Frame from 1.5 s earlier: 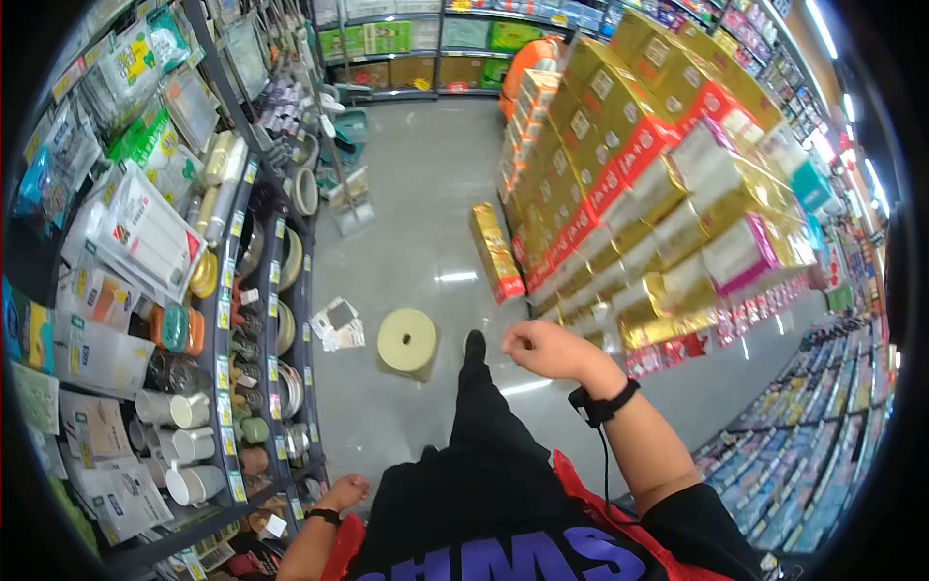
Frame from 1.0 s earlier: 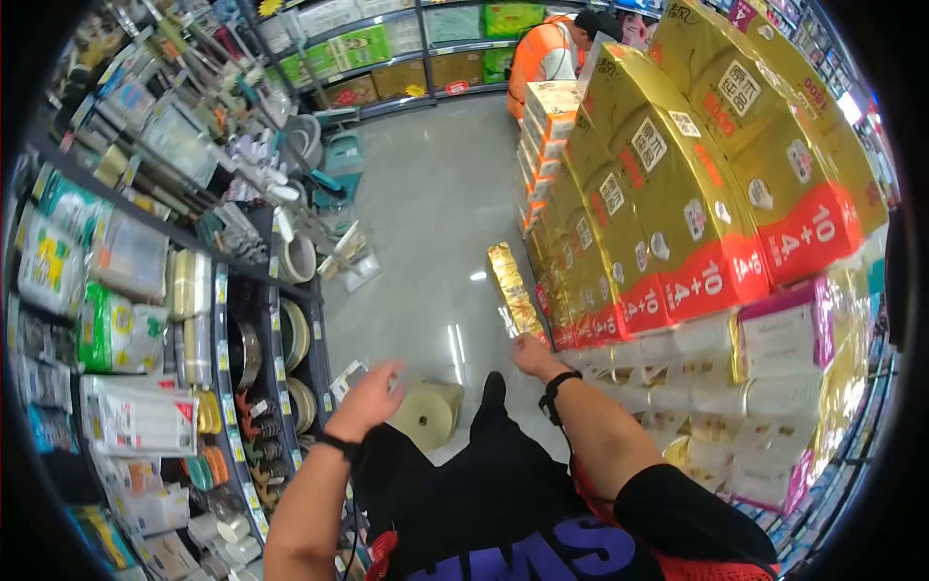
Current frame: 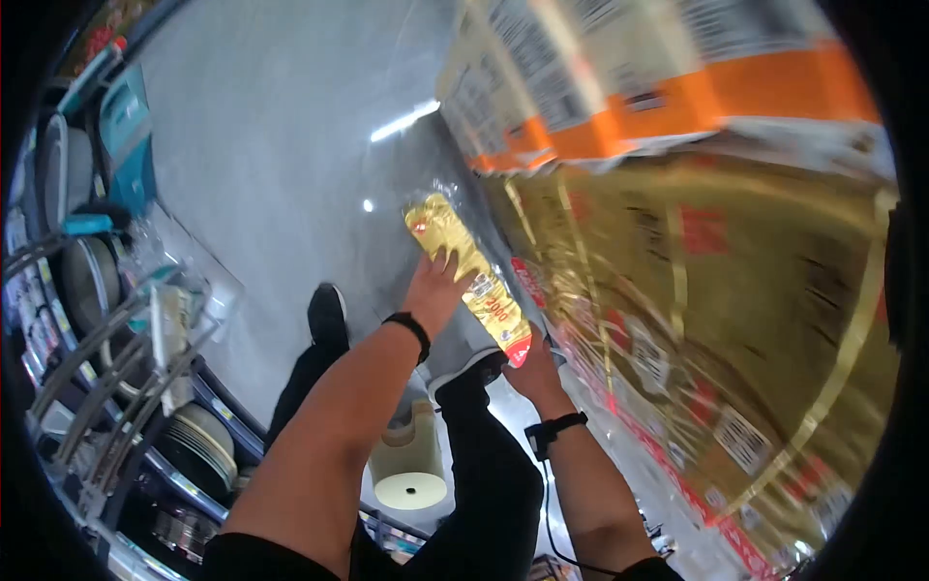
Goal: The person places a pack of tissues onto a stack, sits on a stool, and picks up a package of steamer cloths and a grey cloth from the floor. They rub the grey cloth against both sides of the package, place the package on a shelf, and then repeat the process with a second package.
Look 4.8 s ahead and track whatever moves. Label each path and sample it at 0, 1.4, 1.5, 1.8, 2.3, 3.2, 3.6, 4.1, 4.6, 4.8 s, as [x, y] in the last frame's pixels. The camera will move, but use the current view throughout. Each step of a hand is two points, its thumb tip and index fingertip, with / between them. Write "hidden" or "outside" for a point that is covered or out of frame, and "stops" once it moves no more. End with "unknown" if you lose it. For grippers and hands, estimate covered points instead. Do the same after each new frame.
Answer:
gold and red tissue pack: [469, 279] [428, 546] [430, 579] hidden hidden hidden hidden hidden hidden hidden
right hand: [503, 369]/[534, 323] outside unknown

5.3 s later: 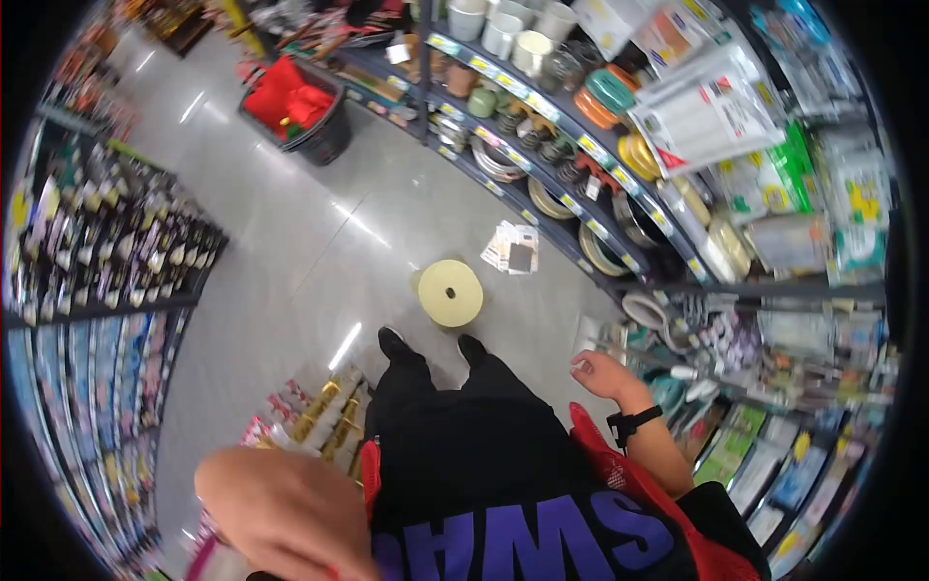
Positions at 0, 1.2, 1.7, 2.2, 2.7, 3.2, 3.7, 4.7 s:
pale green plastic stool: [450, 293] [449, 275] [439, 290] [433, 304] [428, 296] stops
grey striped cloth: [520, 257] [520, 257] [519, 253] [529, 250] [495, 209] [445, 195] [432, 191] [459, 165]
white steamer cloth package: [524, 247] [524, 247] [524, 247] [531, 242] [497, 193] [444, 189] stops
left hand: outside [468, 272]/[478, 264] [446, 292]/[454, 288] [431, 312]/[444, 309] [488, 198]/[489, 200] [438, 180]/[462, 183] [430, 170]/[453, 179] [433, 166]/[453, 177]
right hand: [573, 373]/[575, 364] [508, 271]/[519, 263] [508, 253]/[533, 250] [523, 250]/[532, 252] [488, 210]/[496, 206] [437, 201]/[455, 180] [432, 199]/[436, 176] [453, 174]/[461, 154]

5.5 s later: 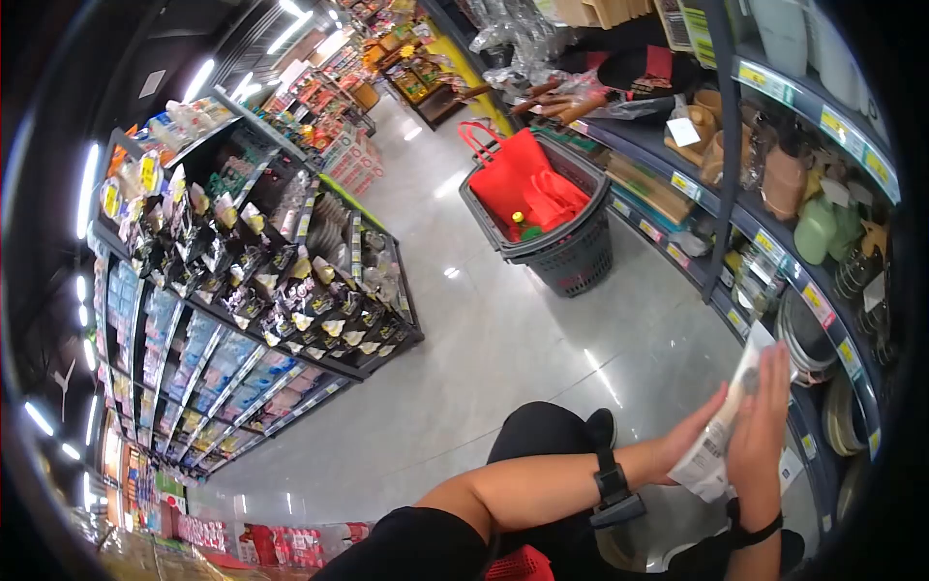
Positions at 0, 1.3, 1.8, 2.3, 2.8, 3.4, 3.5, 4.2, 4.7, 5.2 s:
grey striped cloth: hidden hidden hidden hidden [748, 422] [805, 426] [803, 431] [740, 428] [790, 399] [772, 409]
white steamer cloth package: [729, 418] [743, 426] [747, 406] [756, 444] [755, 386] [761, 399] [761, 396] [752, 411] [756, 428] [756, 423]
left hand: [719, 383]/[754, 412] [724, 405]/[747, 426] [736, 393]/[768, 411] [749, 412]/[771, 438] [739, 363]/[766, 382] [753, 401]/[765, 387] [764, 396]/[763, 370] [735, 384]/[767, 395] [731, 386]/[773, 409] [728, 380]/[774, 402]
right hand: [745, 404]/[763, 358] [744, 435]/[765, 383] [761, 426]/[783, 379] [777, 413]/[802, 363] [751, 439]/[770, 389] [825, 402]/[810, 380] [819, 402]/[802, 382] [736, 440]/[761, 393] [765, 422]/[792, 375] [763, 424]/[789, 378]

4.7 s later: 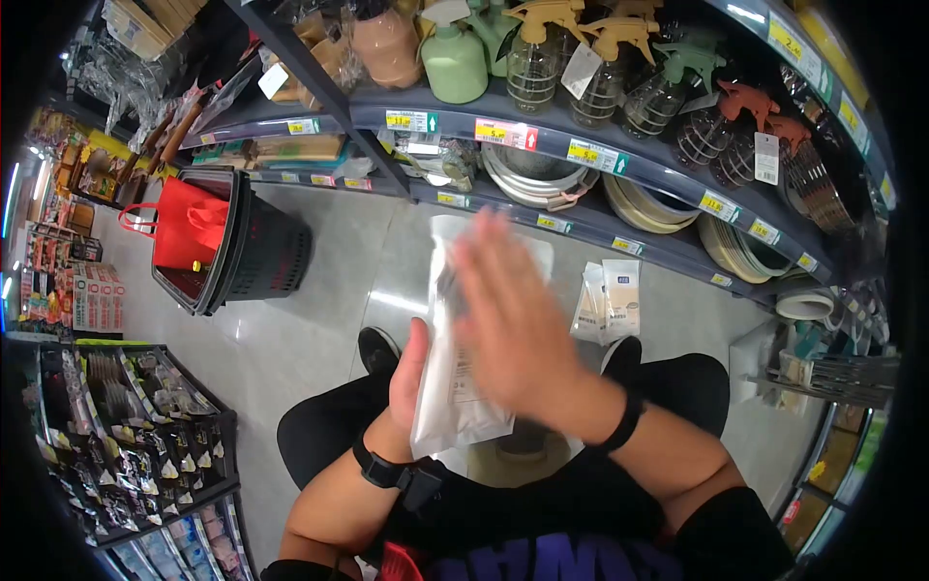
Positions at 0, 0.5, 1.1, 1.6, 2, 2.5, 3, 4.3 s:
grey striped cloth: [467, 290] [438, 323] [451, 320] [506, 273] [469, 318] [426, 369] [617, 289] hidden
white steamer cloth package: [472, 331] [465, 328] [452, 326] [472, 336] [489, 345] [488, 322] [523, 312] [542, 357]
left hand: [389, 319]/[474, 300] [371, 320]/[466, 295] [369, 330]/[453, 297] [394, 327]/[481, 306] [425, 328]/[487, 309] [419, 307]/[482, 288] [469, 287]/[531, 277] [500, 328]/[488, 290]
right hand: [450, 338]/[440, 265] [448, 343]/[440, 271] [455, 343]/[454, 270] [508, 283]/[517, 214] [478, 320]/[472, 260] [468, 383]/[452, 328] [630, 290]/[629, 267] [588, 382]/[587, 319]

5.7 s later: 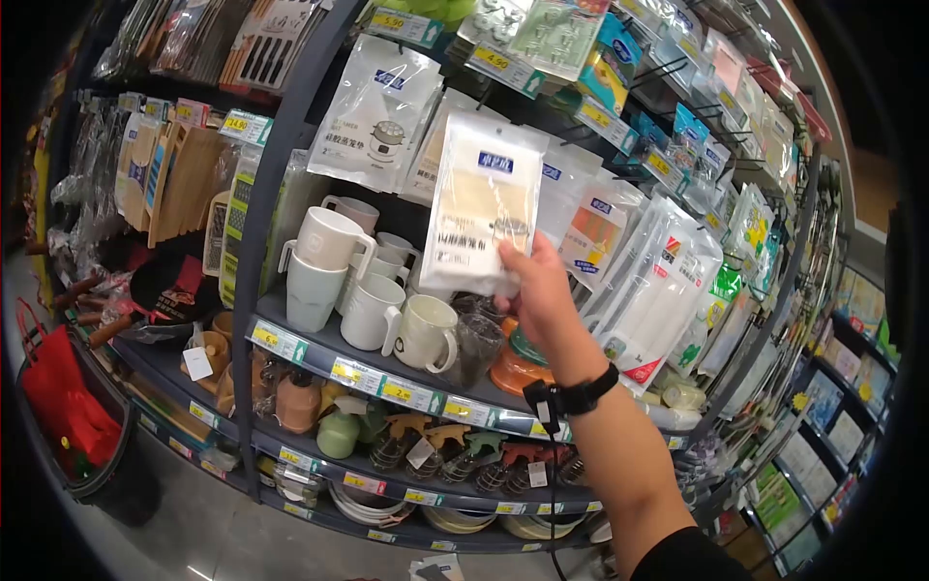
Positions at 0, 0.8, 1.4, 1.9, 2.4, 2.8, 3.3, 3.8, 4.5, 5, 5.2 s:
grey striped cloth: [431, 572] [431, 572] [431, 572] [431, 572] [431, 572] [431, 572] [431, 572] [432, 573] [437, 572] [431, 561] [453, 559]
white steamer cloth package: [483, 203] [462, 141] [474, 142] [453, 151] [436, 141] hidden hidden hidden hidden hidden hidden
white steamer cloth package: [449, 577] [449, 577] [449, 577] [449, 577] [449, 577] [449, 577] [449, 577] [449, 577] [453, 575] [450, 570] [468, 567]
left hand: outside outside outside/[372, 579] outside/[372, 580] outside outside outside outside/[417, 578] outside/[433, 580] [439, 575]/[437, 570] [453, 580]/[448, 566]
right hand: [503, 244]/[501, 231] [494, 171]/[493, 163] [508, 171]/[507, 159] [471, 175]/[480, 172] [453, 431]/[448, 407] outside [508, 535]/[512, 543] [539, 521]/[544, 526] [524, 524]/[532, 528] [498, 549]/[501, 541] [478, 562]/[481, 555]

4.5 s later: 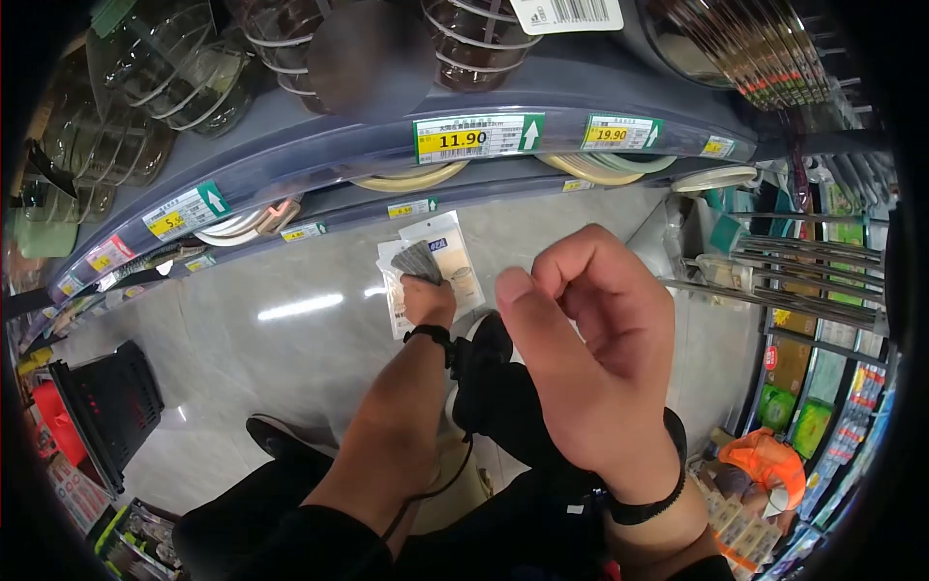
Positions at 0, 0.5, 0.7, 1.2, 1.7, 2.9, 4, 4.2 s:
grey striped cloth: [417, 263] [356, 295] [318, 378] [188, 565] hidden [205, 549] [190, 556] outside
white steamer cloth package: [443, 266] [399, 299] [391, 333] [219, 496] [210, 510] [277, 491] [273, 488] [274, 480]
left hand: [442, 282]/[415, 280] [377, 327]/[377, 305] [358, 406]/[345, 358] outside/[180, 544] outside/[203, 572] [182, 546]/[230, 522] [182, 559]/[226, 526] [193, 551]/[247, 534]
right hand: [503, 283]/[539, 310] [425, 353]/[449, 296] [348, 432]/[380, 370] outside/[176, 553] unknown

